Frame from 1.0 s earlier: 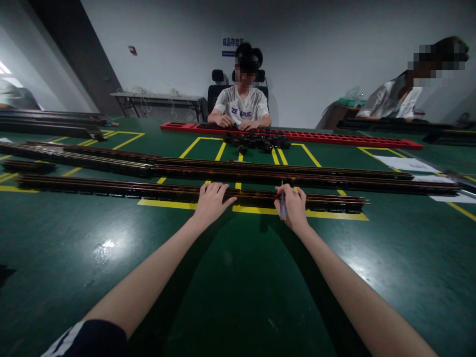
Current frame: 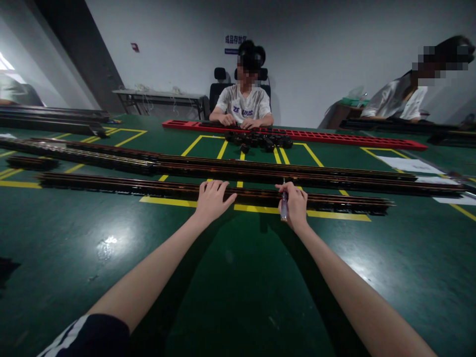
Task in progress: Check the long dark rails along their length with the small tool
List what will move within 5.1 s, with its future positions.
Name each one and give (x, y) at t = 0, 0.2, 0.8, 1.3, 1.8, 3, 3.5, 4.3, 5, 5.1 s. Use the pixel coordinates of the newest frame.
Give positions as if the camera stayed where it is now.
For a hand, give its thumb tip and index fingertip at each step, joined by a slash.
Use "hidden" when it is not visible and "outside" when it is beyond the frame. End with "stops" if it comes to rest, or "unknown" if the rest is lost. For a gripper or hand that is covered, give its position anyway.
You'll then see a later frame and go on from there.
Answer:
long dark rail bundle: (214, 192) (221, 193) (235, 196) (238, 196) (250, 197) (266, 197) (278, 198) (294, 198) (304, 197) (311, 196)
left hand: (236, 193)/(229, 184) (235, 193)/(229, 184) (232, 193)/(231, 185) (223, 195)/(231, 187) (221, 194)/(229, 187) (219, 194)/(230, 186) (220, 194)/(229, 185) (228, 195)/(229, 187) stops
right hand: (283, 202)/(280, 193) (281, 204)/(277, 194) (281, 199)/(275, 196) (274, 200)/(271, 196) (275, 203)/(273, 195) (274, 200)/(274, 196) (279, 201)/(273, 197) (275, 200)/(273, 196) (275, 196)/(279, 193) (280, 194)/(285, 191)

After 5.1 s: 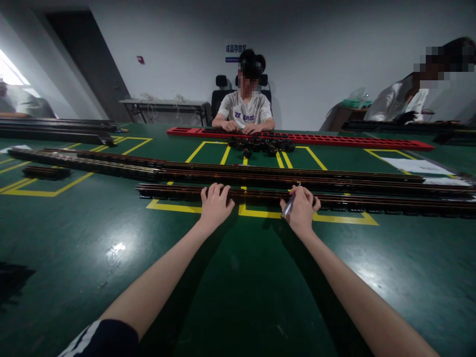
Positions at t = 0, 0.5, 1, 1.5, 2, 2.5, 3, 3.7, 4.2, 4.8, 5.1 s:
small clear-handled screwdriver: (289, 205) (295, 204) (294, 202) (294, 201) (296, 200) (297, 201) (300, 202) (298, 203) stops
long dark rail bundle: (316, 200) (317, 197) (314, 193) (312, 192) (312, 192) (311, 192) (311, 192) (310, 192) (312, 192) stops
left hand: (230, 198)/(229, 187) (229, 194)/(225, 184) (227, 194)/(228, 183) (226, 193)/(226, 181) (228, 195)/(230, 182) (224, 191)/(229, 183) (222, 189)/(223, 181) (218, 189)/(218, 179) stops
right hand: (284, 199)/(289, 196) (286, 192)/(296, 195) (286, 191)/(295, 191) (287, 191)/(293, 190) (291, 191)/(295, 190) (294, 190)/(295, 192) (292, 190)/(295, 193) (289, 189)/(294, 193) stops

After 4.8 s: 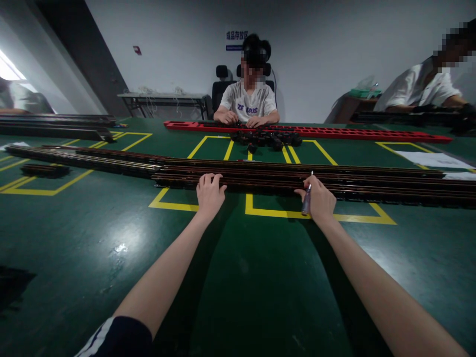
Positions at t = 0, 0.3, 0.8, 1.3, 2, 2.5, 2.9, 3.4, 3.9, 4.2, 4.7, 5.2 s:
small clear-handled screwdriver: (307, 198) (307, 198) (306, 197) (306, 199) (287, 247) (268, 272) (267, 263) (277, 262) (269, 258) (232, 262) (194, 257) (192, 261)
left hand: (224, 186)/(222, 178) (224, 185)/(221, 177) (224, 186)/(222, 178) (222, 185)/(214, 178) (145, 229)/(151, 223) (36, 266)/(45, 263) (140, 253)/(145, 239) (171, 236)/(174, 234) (176, 227)/(179, 232) (175, 228)/(177, 234) (158, 231)/(165, 227) (144, 232)/(152, 236)
right hand: (295, 184)/(304, 188) (296, 185)/(304, 187) (295, 188)/(302, 186) (297, 191)/(301, 187) (272, 234)/(269, 232) (253, 257)/(250, 253) (252, 249)/(250, 245) (258, 245)/(254, 240) (255, 239)/(253, 237) (217, 242)/(220, 239) (196, 237)/(201, 237) (193, 240)/(200, 241)

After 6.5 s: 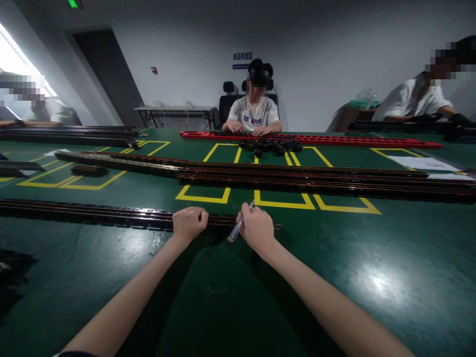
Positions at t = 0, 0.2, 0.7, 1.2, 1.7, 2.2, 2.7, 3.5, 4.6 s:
small clear-handled screwdriver: (237, 229) (236, 228) (252, 211) (278, 209) (275, 218) (301, 213) (289, 214) (293, 207) (283, 217)
long dark rail bundle: (108, 215) (119, 214) (144, 213) (170, 214) (193, 209) (218, 208) (230, 208) (256, 209) (282, 206)
left hand: (203, 210)/(204, 217) (215, 207)/(215, 216) (218, 208)/(217, 207) (218, 205)/(215, 213) (250, 203)/(246, 212) (234, 201)/(227, 205) (244, 199)/(235, 208) (243, 202)/(240, 200) (260, 207)/(251, 198)
right hand: (240, 214)/(241, 215) (238, 211)/(238, 211) (255, 207)/(255, 211) (281, 201)/(281, 206) (274, 206)/(275, 209) (301, 204)/(303, 206) (290, 199)/(290, 203) (293, 197)/(294, 202) (274, 206)/(277, 199)

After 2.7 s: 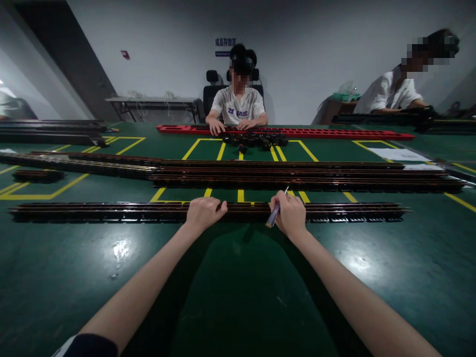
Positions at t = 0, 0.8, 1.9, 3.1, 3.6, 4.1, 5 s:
long dark rail bundle: (210, 212) (240, 211) (267, 206) (278, 205) stops
left hand: (225, 201)/(218, 211) (225, 204)/(222, 201) (243, 209)/(235, 198) (185, 203)/(182, 196) (184, 210)/(179, 194) (184, 215)/(178, 196) (188, 209)/(182, 195)
right hand: (275, 198)/(275, 202) (279, 196)/(279, 201) (258, 207)/(262, 199) (267, 210)/(264, 209) (260, 212)/(265, 212) (262, 209)/(265, 211) (261, 207)/(266, 203)

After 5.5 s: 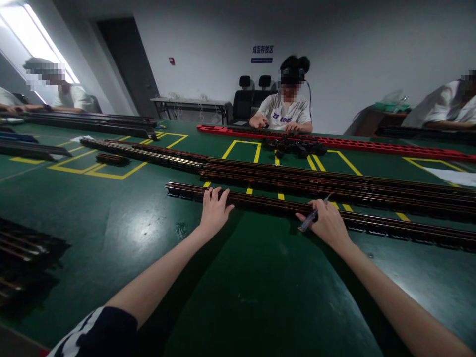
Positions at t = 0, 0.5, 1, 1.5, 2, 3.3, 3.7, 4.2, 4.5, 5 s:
small clear-handled screwdriver: (309, 220) (311, 221) (314, 221) (317, 220) (325, 218) (227, 189) (218, 186) (218, 194) stops
long dark rail bundle: (324, 212) (326, 213) (331, 214) (333, 215) (343, 214) (299, 206) stops
left hand: (231, 204)/(227, 191) (242, 204)/(236, 193) (250, 204)/(246, 193) (185, 184)/(186, 183) (195, 184)/(197, 188) (196, 182)/(199, 192) stops
right hand: (298, 213)/(308, 208) (301, 213)/(309, 209) (305, 212)/(312, 211) (314, 214)/(316, 213) (326, 213)/(325, 210) (208, 183)/(207, 189) (198, 183)/(201, 192) (202, 188)/(204, 192) stops

